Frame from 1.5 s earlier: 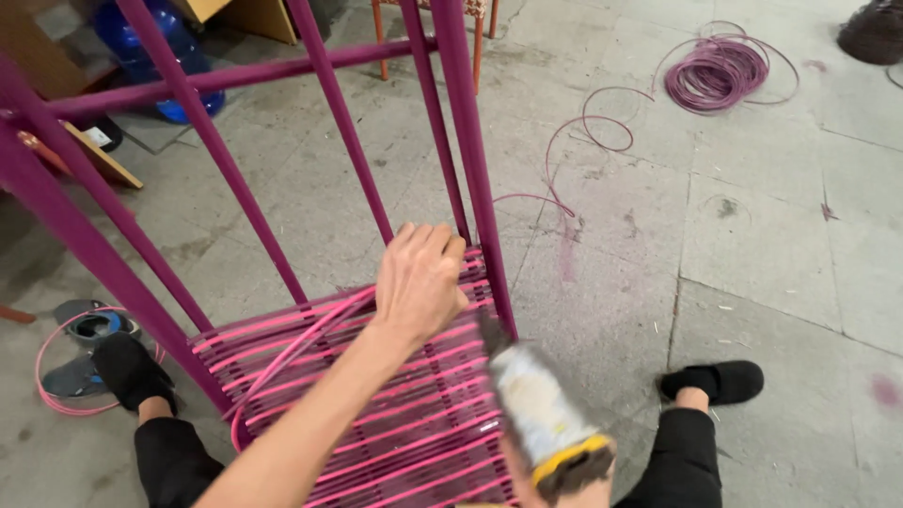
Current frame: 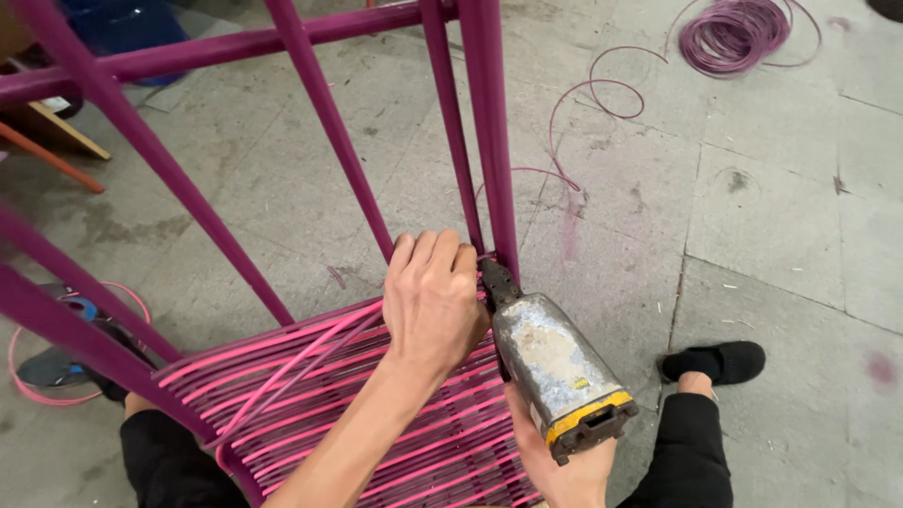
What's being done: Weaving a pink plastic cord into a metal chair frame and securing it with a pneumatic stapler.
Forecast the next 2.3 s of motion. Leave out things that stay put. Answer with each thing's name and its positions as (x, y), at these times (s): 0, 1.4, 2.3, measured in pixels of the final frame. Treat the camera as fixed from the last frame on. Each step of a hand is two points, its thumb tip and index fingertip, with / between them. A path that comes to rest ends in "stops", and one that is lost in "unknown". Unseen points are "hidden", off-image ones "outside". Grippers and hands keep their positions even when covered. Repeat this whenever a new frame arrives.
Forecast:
grey and yellow pneumatic stapler: (553, 367) hidden outside
pink plastic cord: (289, 367) (250, 419) (216, 408)
left hand: (465, 285)/(465, 272) (422, 298)/(413, 292) (363, 313)/(384, 274)
right hand: (510, 389)/(529, 371) outside (447, 259)/(425, 255)

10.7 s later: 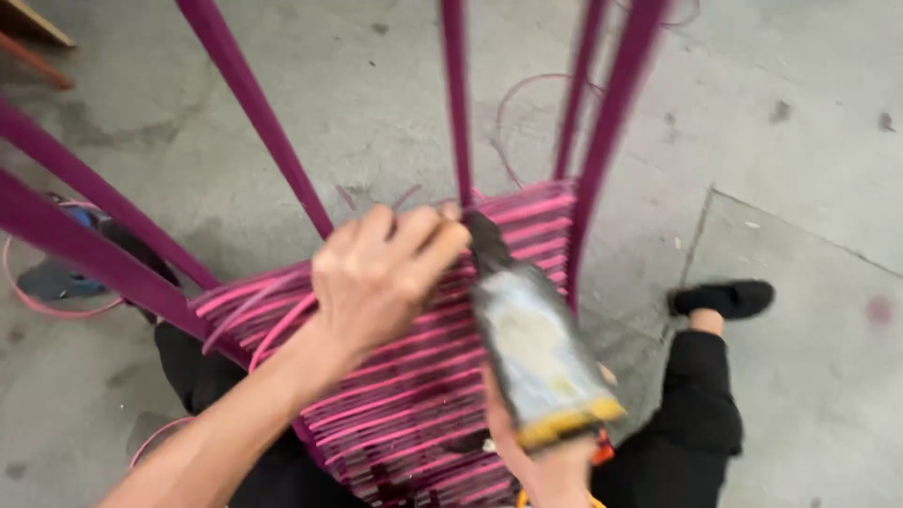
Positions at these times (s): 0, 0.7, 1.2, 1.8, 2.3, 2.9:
purple metal chair frame: (392, 247) (408, 285) (413, 275) (416, 273) (394, 281) (399, 276)
grey and yellow pneumatic stapler: (536, 346) (477, 470) outside outside stops
pink plastic cord: (285, 322) (280, 397) (261, 396) (155, 466) (186, 432) outside
left hand: (442, 246)/(451, 238) (446, 246)/(405, 258) (430, 262)/(399, 274) (293, 296)/(272, 303) (326, 276)/(320, 271) (310, 288)/(335, 260)
right hand: (483, 425)/(501, 393) (470, 506)/(456, 483) (523, 473)/(503, 442) (432, 253)/(401, 247) (394, 250)/(363, 243) (408, 267)/(365, 253)

